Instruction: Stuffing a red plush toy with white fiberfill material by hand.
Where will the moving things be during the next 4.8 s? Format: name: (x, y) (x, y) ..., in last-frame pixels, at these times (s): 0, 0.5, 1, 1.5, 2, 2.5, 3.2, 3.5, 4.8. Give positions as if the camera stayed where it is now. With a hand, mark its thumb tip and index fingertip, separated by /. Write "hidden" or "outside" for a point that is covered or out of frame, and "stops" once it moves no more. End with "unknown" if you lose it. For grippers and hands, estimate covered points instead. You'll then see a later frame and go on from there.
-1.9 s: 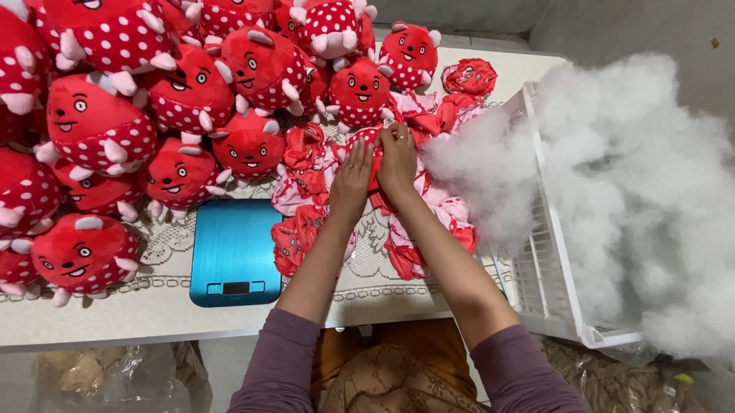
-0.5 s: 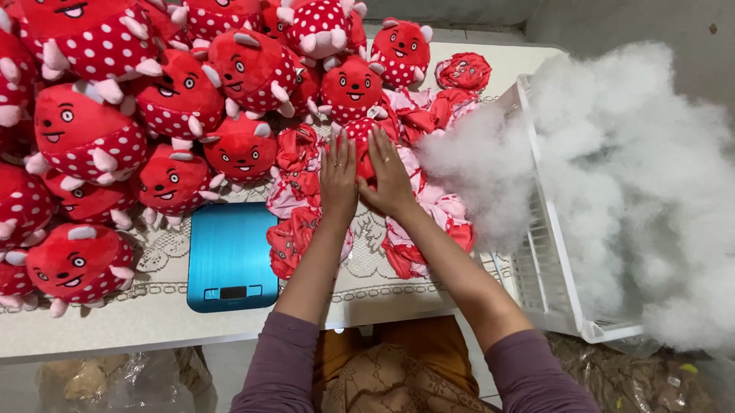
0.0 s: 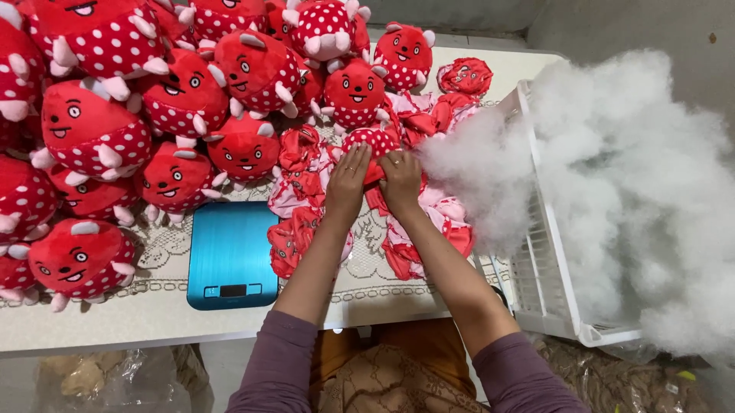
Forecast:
left hand: (360, 171)/(372, 148) (364, 168)/(375, 148) (356, 168)/(364, 147) (360, 165)/(358, 141) (363, 167)/(371, 148) (357, 168)/(360, 156) (360, 168)/(369, 144) (357, 168)/(363, 149) (360, 166)/(365, 153)
right hand: (383, 168)/(379, 163) (384, 163)/(384, 163) (377, 170)/(365, 145) (371, 170)/(358, 159) (384, 163)/(373, 158) (375, 169)/(370, 156) (369, 161)/(375, 134) (359, 144)/(346, 127) (365, 141)/(353, 133)

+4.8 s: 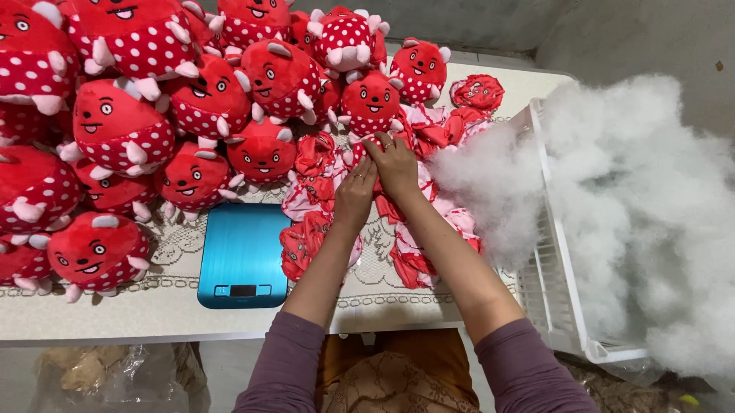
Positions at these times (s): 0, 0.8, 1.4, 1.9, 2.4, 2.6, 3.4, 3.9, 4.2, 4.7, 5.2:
left hand: (371, 174)/(377, 161) (364, 173)/(375, 153) (368, 174)/(381, 151) (363, 178)/(369, 146) (366, 174)/(377, 149) (367, 178)/(379, 154) (371, 175)/(371, 146) stops
right hand: (377, 150)/(366, 141) (381, 149)/(377, 143) (396, 180)/(381, 148) (373, 191)/(380, 153) (389, 173)/(384, 157) (391, 175)/(389, 172) (378, 178)/(371, 166) (385, 172)/(385, 161) (386, 166)/(370, 133) (392, 173)/(369, 132) (376, 158)/(371, 139)

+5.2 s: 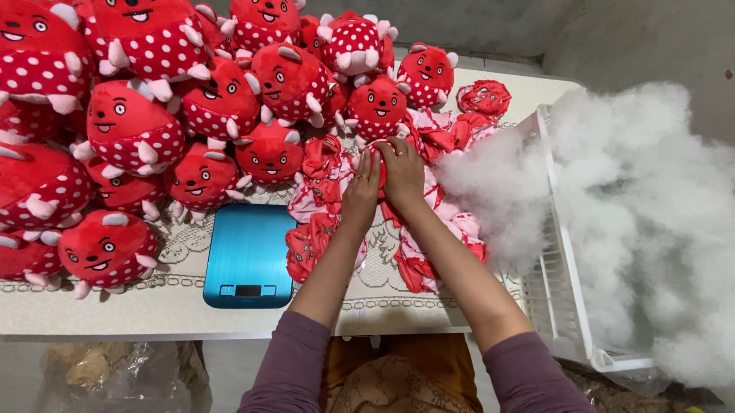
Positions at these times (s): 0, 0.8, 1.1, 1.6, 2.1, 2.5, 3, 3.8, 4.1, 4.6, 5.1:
left hand: (370, 177)/(378, 155) (374, 176)/(382, 155) (369, 176)/(379, 155) (375, 180)/(382, 162) (375, 178)/(385, 159) (374, 178)/(380, 160) (375, 175)/(381, 157) (371, 180)/(378, 162) (375, 177)/(383, 157) (373, 180)/(381, 160) (381, 182)/(395, 162)
right hand: (382, 162)/(377, 144) (397, 185)/(391, 146) (400, 171)/(386, 155) (385, 151)/(386, 153) (394, 181)/(385, 169) (388, 150)/(389, 154) (382, 157)/(378, 145) (376, 151)/(378, 150) (381, 161)/(378, 142) (382, 156)/(381, 146) (398, 182)/(383, 136)

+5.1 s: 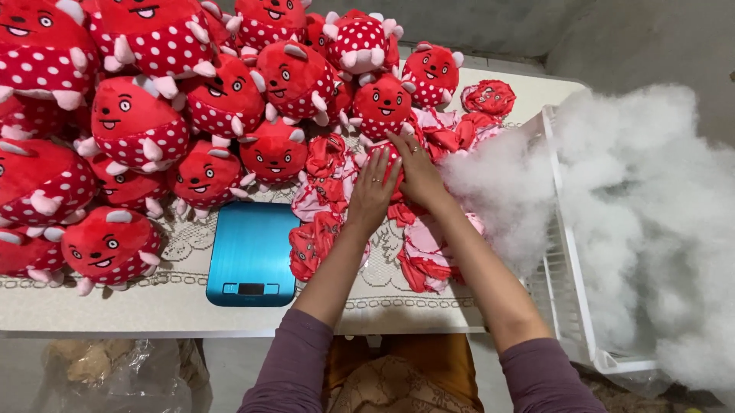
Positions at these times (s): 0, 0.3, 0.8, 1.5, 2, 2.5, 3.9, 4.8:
left hand: (387, 180)/(401, 160) (390, 183)/(400, 167) (389, 180)/(396, 163) (386, 175)/(394, 158) (387, 176)/(389, 157) (381, 177)/(391, 156) (378, 177)/(389, 156) (379, 172)/(382, 150)
right hand: (403, 181)/(389, 133) (397, 173)/(387, 146) (409, 177)/(392, 137) (398, 157)/(397, 146) (395, 155)/(390, 140) (391, 154)/(384, 139) (404, 162)/(393, 158) (397, 174)/(395, 151)

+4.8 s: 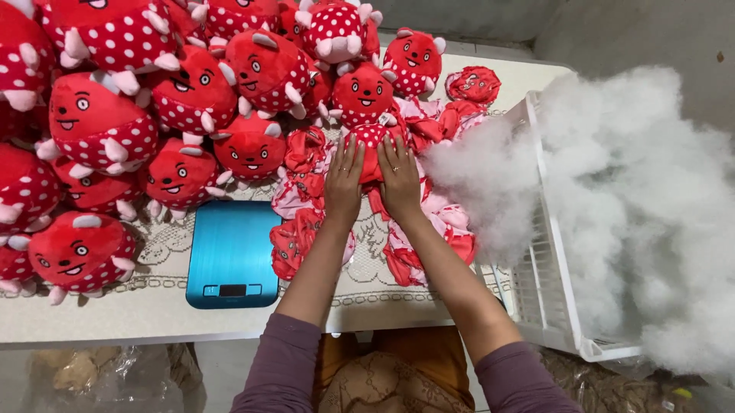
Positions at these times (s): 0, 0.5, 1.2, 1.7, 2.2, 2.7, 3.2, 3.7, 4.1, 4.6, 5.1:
left hand: (362, 166)/(364, 143) (361, 166)/(355, 140) (368, 170)/(371, 148) (368, 181)/(366, 149) (362, 168)/(368, 147) (369, 169)/(371, 146) (366, 171)/(369, 159) (376, 175)/(369, 165) (392, 188)/(381, 176) (386, 182)/(373, 178) (382, 180)/(371, 179)
right hand: (382, 167)/(378, 143) (383, 170)/(371, 156) (391, 171)/(381, 144) (387, 167)/(381, 158) (382, 168)/(376, 150) (396, 170)/(385, 163) (385, 172)/(378, 167) (372, 175)/(368, 151) (384, 170)/(376, 156) (376, 167)/(374, 148) (382, 166)/(374, 161)

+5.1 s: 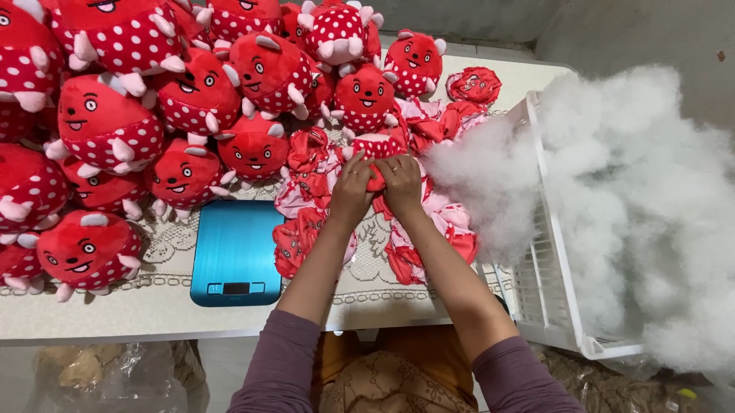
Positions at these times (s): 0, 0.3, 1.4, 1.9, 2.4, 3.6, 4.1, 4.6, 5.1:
left hand: (384, 180)/(373, 178) (379, 173)/(368, 174) (379, 174)/(374, 168) (379, 173)/(375, 151) (368, 170)/(364, 147) (364, 170)/(368, 145) (361, 169)/(368, 151) (365, 165)/(370, 144) (361, 170)/(365, 147)
right hand: (384, 165)/(375, 160) (379, 165)/(372, 155) (376, 161)/(370, 151) (380, 158)/(373, 139) (380, 166)/(382, 157) (384, 165)/(380, 150) (366, 145)/(355, 132) (366, 181)/(367, 131) (372, 159)/(371, 157)

